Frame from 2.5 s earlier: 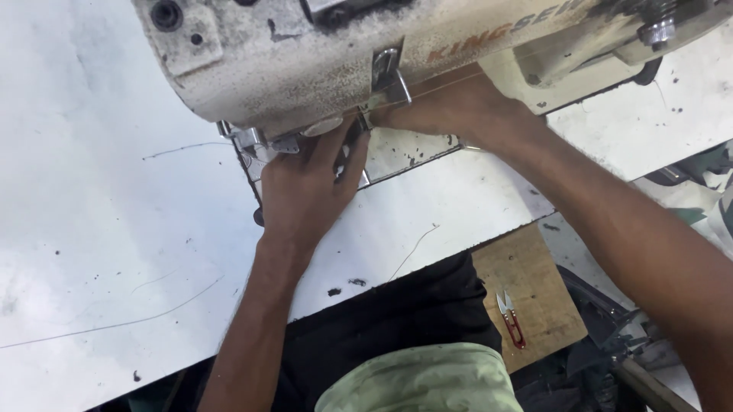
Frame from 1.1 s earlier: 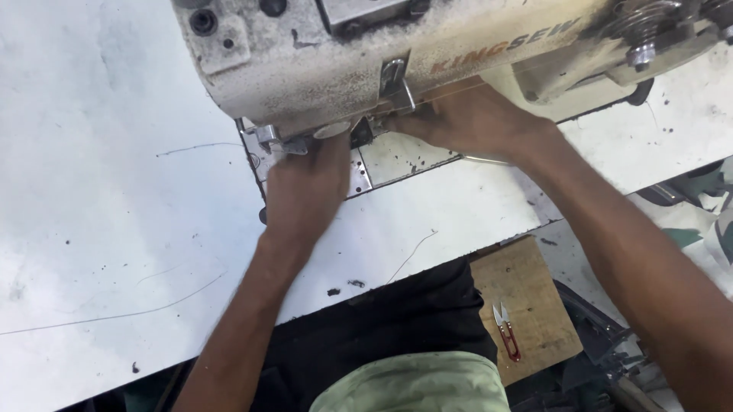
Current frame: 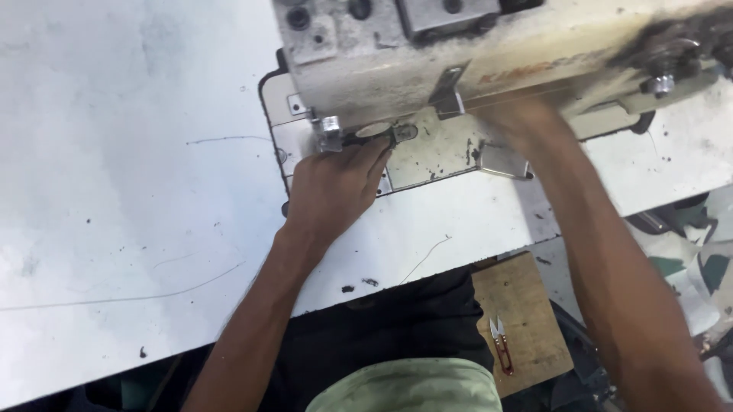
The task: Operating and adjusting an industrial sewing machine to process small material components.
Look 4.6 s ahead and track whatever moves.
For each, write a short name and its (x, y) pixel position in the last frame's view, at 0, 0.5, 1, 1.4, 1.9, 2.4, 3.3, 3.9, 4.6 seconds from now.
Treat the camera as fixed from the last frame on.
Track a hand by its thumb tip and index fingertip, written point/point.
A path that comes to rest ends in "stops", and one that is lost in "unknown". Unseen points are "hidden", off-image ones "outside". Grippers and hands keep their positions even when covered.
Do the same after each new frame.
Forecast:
small rectangular metal piece: (404, 133) (404, 133) (392, 131) (396, 131) (392, 127) (387, 124) (380, 122) stops
left hand: (387, 156)/(382, 145) (384, 159)/(386, 144) (377, 154)/(380, 139) (376, 152)/(378, 137) (381, 143)/(380, 132) (378, 131)/(387, 136) (353, 129)/(372, 132) (353, 132)/(375, 133) (364, 145)/(379, 127)
right hand: (451, 70)/(460, 42) (450, 111)/(451, 97) (412, 145)/(407, 129) (418, 155)/(406, 134) (403, 158)/(402, 125) (398, 159)/(399, 120) (400, 142)/(394, 119) (397, 142)/(388, 118) (397, 143)/(385, 122)

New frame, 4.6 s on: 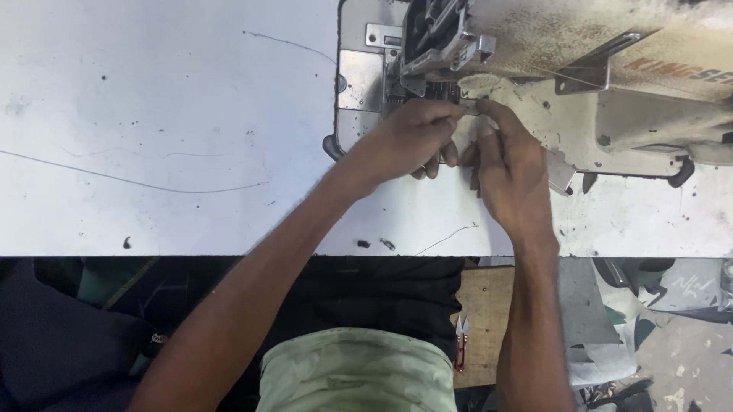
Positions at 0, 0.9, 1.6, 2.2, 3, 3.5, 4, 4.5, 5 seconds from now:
small rectangular metal piece: (470, 106) (462, 110) (463, 108) (460, 101) (489, 106) (482, 109) (476, 107) (478, 108) (464, 143)
left hand: (450, 120)/(462, 110) (445, 108)/(456, 119) (439, 93)/(451, 105) (449, 95)/(459, 108) (470, 120)/(476, 108) (467, 111)/(469, 109) (464, 105)/(466, 116) (467, 109)/(472, 117) (450, 117)/(457, 108)
right hand: (488, 131)/(478, 106) (488, 127)/(475, 107) (471, 121)/(474, 103) (477, 110)/(479, 88) (505, 106)/(508, 123) (493, 132)/(487, 115) (488, 114)/(487, 109) (491, 117)/(478, 113) (470, 150)/(474, 133)

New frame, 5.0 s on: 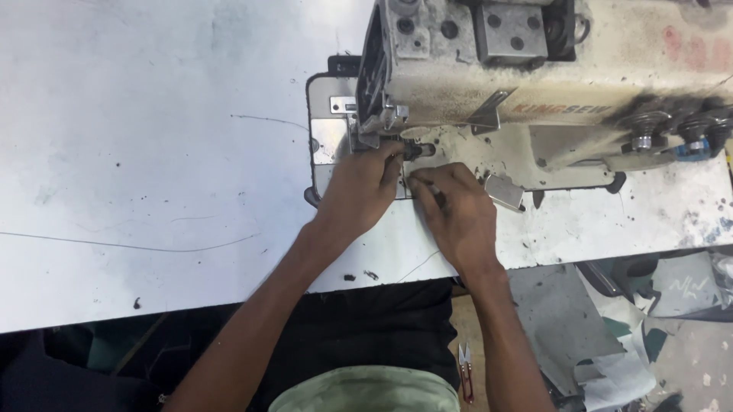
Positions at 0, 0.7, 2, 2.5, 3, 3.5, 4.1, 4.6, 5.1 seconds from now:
small rectangular metal piece: (410, 179) (420, 180) (449, 182) (440, 144) (406, 144) (405, 149) (404, 147) (403, 143) (401, 140)
left hand: (397, 160)/(402, 152) (401, 174)/(413, 152) (394, 172)/(410, 153) (396, 183)/(410, 148) (398, 183)/(401, 152) (390, 164)/(393, 144) (397, 143)/(404, 158) (397, 140)/(404, 148) (393, 136)/(400, 148)
right hand: (416, 183)/(417, 169) (426, 188)/(425, 177) (455, 189)/(452, 179) (450, 147)/(449, 138) (418, 149)/(420, 142) (424, 156)/(421, 143) (437, 163)/(413, 143) (436, 168)/(408, 141) (437, 174)/(409, 144)

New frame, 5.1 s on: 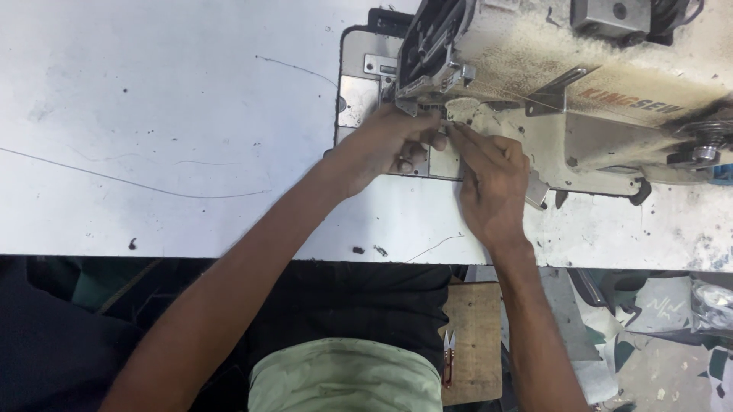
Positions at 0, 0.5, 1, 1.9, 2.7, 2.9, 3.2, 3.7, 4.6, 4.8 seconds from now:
slotted metal needle plate: hidden hidden hidden hidden hidden hidden hidden (461, 111) (396, 109) (394, 110)
left hand: (437, 117)/(440, 132) (431, 124)/(439, 142) (430, 120)/(436, 139) (433, 136)/(440, 127) (439, 152)/(448, 133) (440, 153)/(447, 127) (445, 163)/(442, 120) (448, 174)/(432, 129) (462, 189)/(416, 129) (460, 188)/(417, 131)
right hand: (473, 167)/(451, 129) (474, 171)/(450, 129) (469, 171)/(448, 131) (467, 174)/(449, 131) (475, 167)/(450, 131) (495, 134)/(488, 110) (496, 88)/(534, 70) (494, 96)/(499, 88) (407, 90)/(417, 96) (402, 90)/(416, 97)

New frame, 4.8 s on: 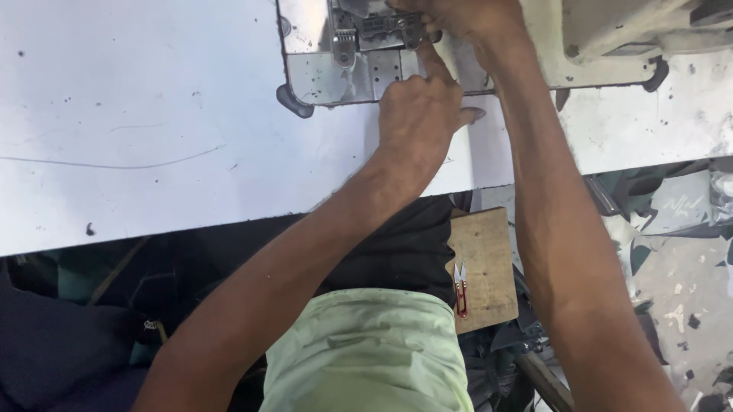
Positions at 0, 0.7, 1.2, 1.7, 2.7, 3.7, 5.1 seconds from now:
slotted metal needle plate: (391, 31) (407, 44) (409, 50) (415, 54) (416, 45) (404, 47) (420, 52)
left hand: (478, 117)/(421, 53) (501, 143)/(449, 73) (506, 140)/(461, 114) (509, 137)/(463, 102) (504, 135)/(454, 125) (491, 139)/(439, 72) (499, 157)/(457, 67)
right hand: (398, 2)/(416, 10) outside (430, 12)/outside (432, 38)/(465, 28) (455, 18)/(460, 1) (426, 14)/(438, 20) (477, 58)/(490, 42)

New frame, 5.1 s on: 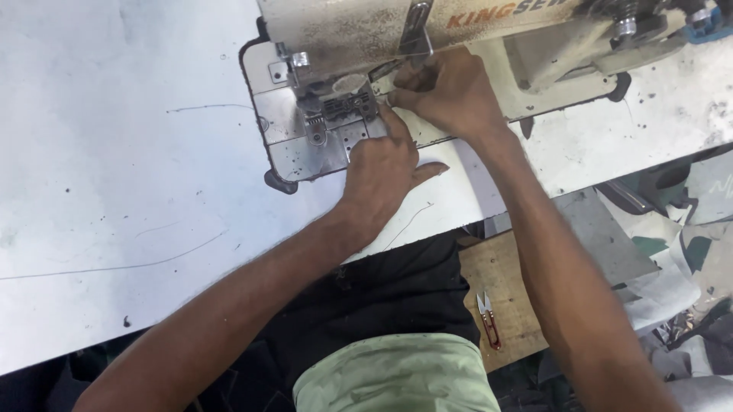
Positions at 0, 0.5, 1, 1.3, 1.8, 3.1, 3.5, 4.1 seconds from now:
red-handled thread snips: (488, 319) (488, 319) (488, 319) (488, 319) (488, 319) (488, 319) (493, 316) (534, 230)
left hand: (447, 174)/(383, 110) (430, 175)/(381, 107) (369, 115)/(368, 82) (372, 126)/(359, 88) (372, 121)/(367, 87) (378, 127)/(373, 90) (383, 131)/(381, 97) (380, 117)/(374, 82)
right hand: (395, 98)/(405, 82) (386, 100)/(408, 95) (385, 94)/(419, 91) (386, 106)/(408, 94) (381, 103)/(409, 103) (518, 205)/(527, 219) (488, 320)/(504, 315) (537, 232)/(522, 237)

